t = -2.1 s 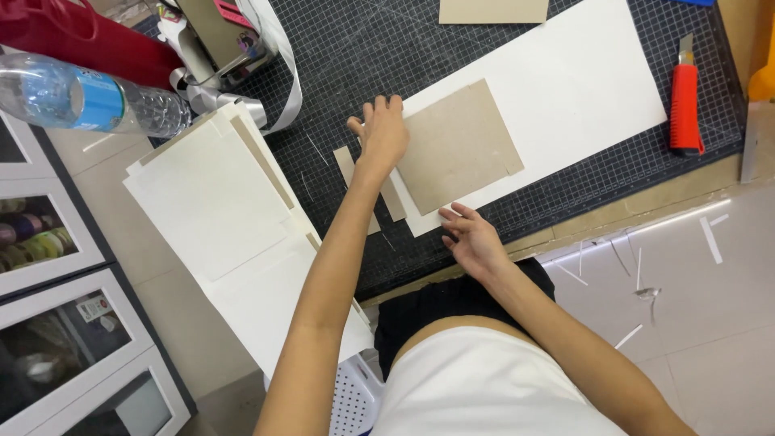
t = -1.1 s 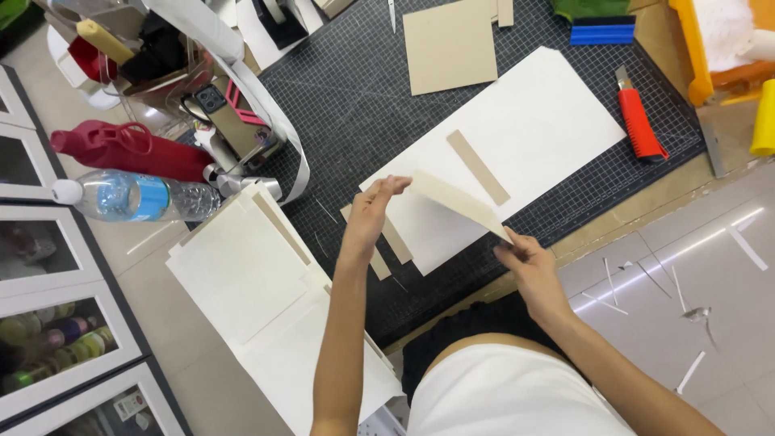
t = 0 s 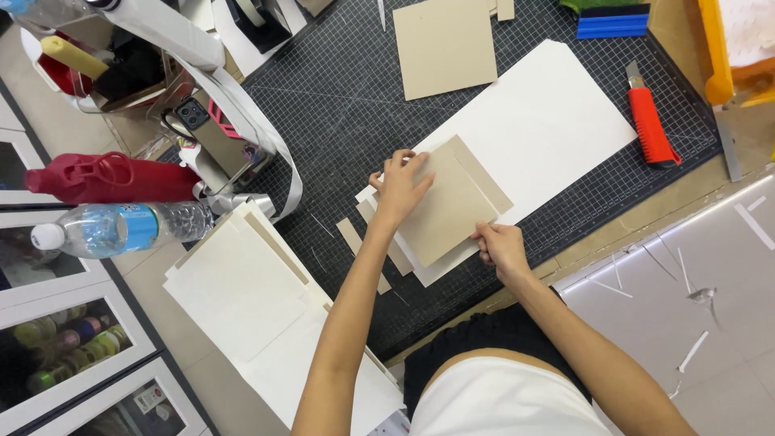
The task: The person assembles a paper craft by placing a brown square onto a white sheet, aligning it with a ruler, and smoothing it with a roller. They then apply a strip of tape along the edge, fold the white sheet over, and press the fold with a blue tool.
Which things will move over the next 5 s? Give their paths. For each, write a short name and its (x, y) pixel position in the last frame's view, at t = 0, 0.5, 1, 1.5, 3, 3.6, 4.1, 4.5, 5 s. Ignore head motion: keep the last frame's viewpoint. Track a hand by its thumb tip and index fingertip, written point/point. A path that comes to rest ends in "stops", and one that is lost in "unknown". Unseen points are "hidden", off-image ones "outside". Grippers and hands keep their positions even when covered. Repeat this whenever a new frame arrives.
narrow cardboard strip: (390, 242) (390, 242) (390, 242) (390, 242) (390, 242) (390, 242) (382, 224) (384, 256) (471, 278)
left hand: (433, 174)/(427, 156) (434, 180)/(428, 159) (434, 183)/(428, 157) (434, 182)/(427, 156) (429, 193)/(393, 181) (423, 185)/(391, 172) (385, 309)/(359, 299) (409, 319)/(410, 306) (446, 313)/(466, 309)
right hand: (481, 224)/(473, 236) (483, 222)/(475, 234) (483, 220)/(475, 234) (483, 218)/(475, 233) (436, 193)/(433, 158) (435, 191)/(428, 162) (383, 256)/(362, 221) (402, 287)/(381, 231) (491, 292)/(482, 312)

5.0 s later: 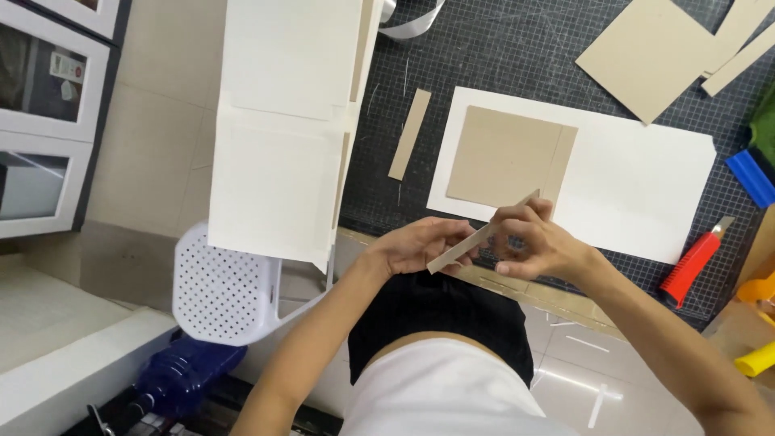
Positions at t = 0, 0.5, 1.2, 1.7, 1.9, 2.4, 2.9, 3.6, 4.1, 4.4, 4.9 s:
narrow cardboard strip: (483, 233) (475, 209) (455, 143) (452, 143) (452, 144) stops
left hand: (466, 227)/(480, 241) (460, 231)/(464, 222) (452, 170)/(440, 152) (452, 170)/(443, 152) (454, 170)/(444, 153) (444, 179)/(444, 154) (450, 188)/(445, 160) (451, 189)/(444, 159) (451, 188)/(445, 160) (449, 185)/(447, 170) (492, 182)/(470, 135)
right hand: (506, 251)/(493, 254) (495, 204)/(486, 232) (475, 129)/(470, 109) (463, 129)/(461, 110) (463, 130)/(462, 111) (457, 129)/(461, 112) (465, 127)/(464, 112) (461, 123)/(466, 101) (461, 125)/(467, 107) (478, 135)/(487, 143) outside

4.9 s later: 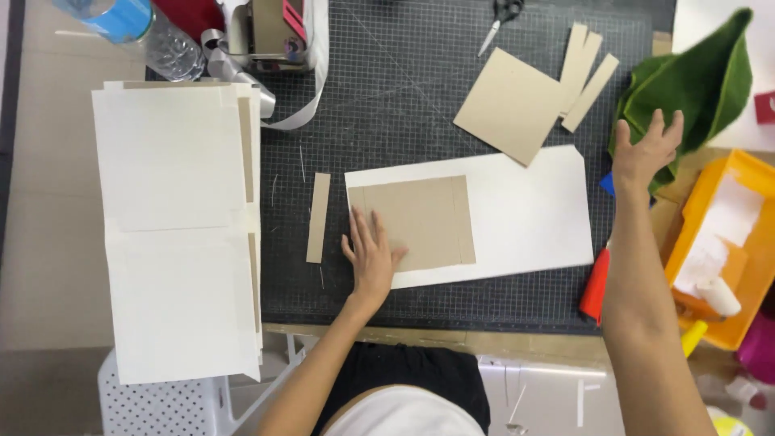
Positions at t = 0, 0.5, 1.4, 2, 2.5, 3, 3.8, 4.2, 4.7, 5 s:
green cloth: (690, 94) (646, 111) (532, 128) (534, 202) (527, 211) (646, 143) (595, 67) stops
brown cardboard square: (511, 107) (511, 107) (511, 107) (511, 107) (511, 107) (511, 107) (511, 107) (509, 158) (505, 153) (513, 140)
left hand: (407, 247)/(374, 210) (397, 248)/(376, 202) (413, 265)/(375, 210) (404, 256)/(378, 205) (375, 247)/(378, 205) (359, 239)/(371, 209) (347, 257)/(369, 239) (339, 266)/(369, 249) stops
right hand: (624, 121)/(659, 111) (681, 89)/(680, 92) (492, 207)/(488, 205) (485, 301)/(479, 296) (463, 296)/(458, 289) (649, 159)/(669, 155) (467, 268)/(465, 245) (484, 175)/(485, 150) (494, 168)/(498, 142) (486, 183)/(490, 151)

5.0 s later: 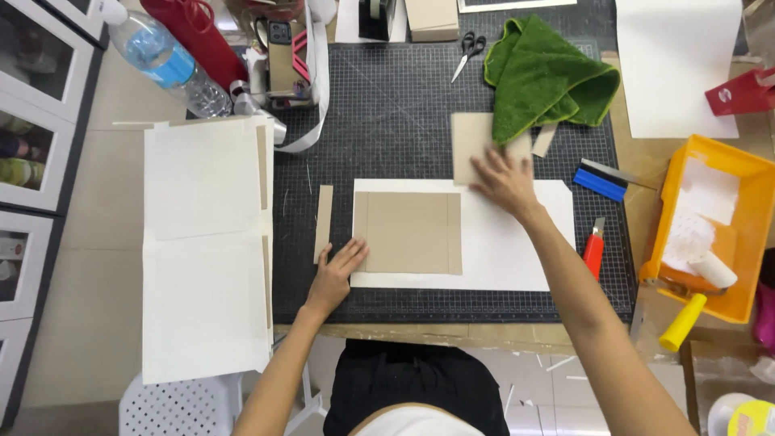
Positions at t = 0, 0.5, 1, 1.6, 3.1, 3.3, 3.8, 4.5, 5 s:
long white paper sheet: (463, 235) (463, 235) (466, 236) (472, 239) (472, 221) stops
brown cardboard square: (490, 149) (509, 131) stops
blue squeegee: (601, 182) (601, 182) (601, 182) (601, 182) (601, 182) (588, 184) (473, 193) (358, 206) (379, 185)
left hand: (345, 266)/(371, 250) (342, 266)/(368, 243) (344, 269)/(371, 250) (343, 268)/(369, 251) (407, 272)/(401, 242) (414, 306)/(411, 270) (410, 309)/(406, 278) (403, 307)/(397, 279) (401, 306)/(396, 278)
right hand: (471, 186)/(471, 159) (486, 258)/(497, 229) (511, 226)/(512, 206) (594, 254)/(585, 229) (563, 245)/(580, 232) (583, 200)/(599, 186) (479, 204)/(482, 184) (371, 210)/(354, 197) (386, 205)/(378, 192)

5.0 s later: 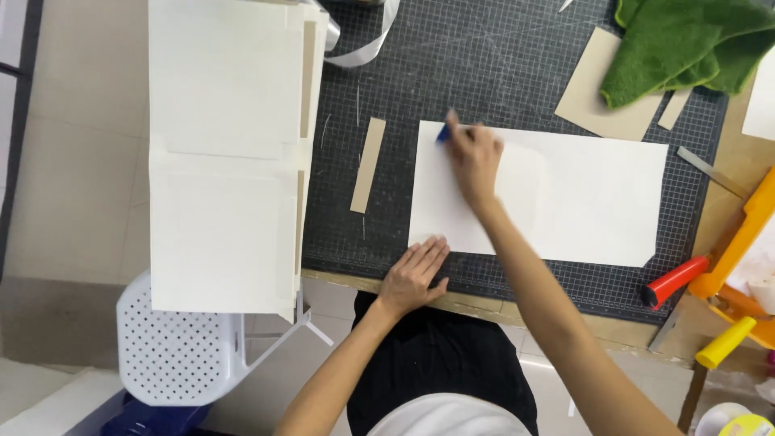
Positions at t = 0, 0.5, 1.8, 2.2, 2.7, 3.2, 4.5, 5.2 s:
blue squeegee: (447, 134) (478, 222) (422, 130) (441, 175) (501, 220) (546, 148) (549, 260) (543, 139)
left hand: (449, 280)/(449, 249) (457, 209)/(457, 187) (428, 240)/(425, 197) (424, 250)/(425, 182) (422, 255)/(432, 191) (505, 227)/(510, 185) (510, 226)/(509, 185) (508, 224)/(506, 179)
right hand: (446, 158)/(441, 141) (476, 213)/(470, 197) (432, 136)/(438, 119) (449, 184)/(458, 170) (490, 225)/(504, 213) (534, 160)/(545, 138) (535, 262)/(553, 243) (532, 145)/(526, 121)

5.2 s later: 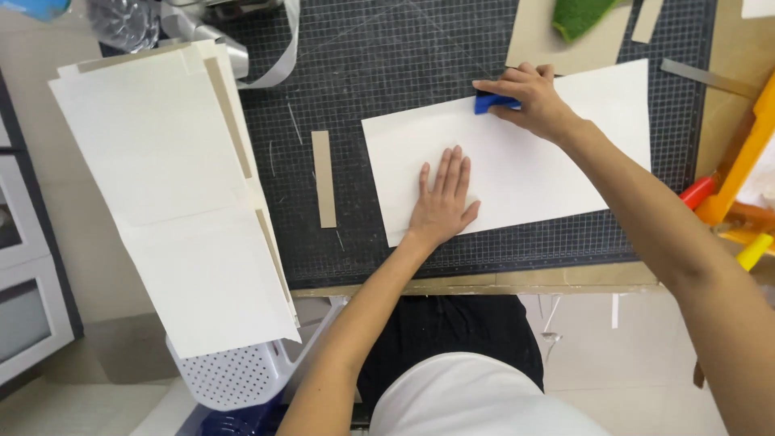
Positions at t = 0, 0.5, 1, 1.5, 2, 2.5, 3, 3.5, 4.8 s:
blue squeegee: (496, 103) (420, 118) (337, 143) (376, 138) (492, 162) (497, 135) (479, 165) (520, 226) (490, 191)
left hand: (481, 201)/(467, 157) (483, 205)/(468, 160) (476, 212)/(470, 169) (409, 242)/(366, 197) (396, 249)/(373, 183) (397, 245)/(388, 186) (397, 245)/(388, 185) (427, 201)/(409, 131) (390, 180)/(395, 132)
right hand: (490, 109)/(475, 85) (417, 125)/(399, 103) (352, 148)/(330, 126) (395, 146)/(389, 126) (474, 169)/(487, 150) (488, 149)/(495, 126) (479, 172)/(480, 149) (519, 236)/(502, 228) (479, 201)/(490, 178)

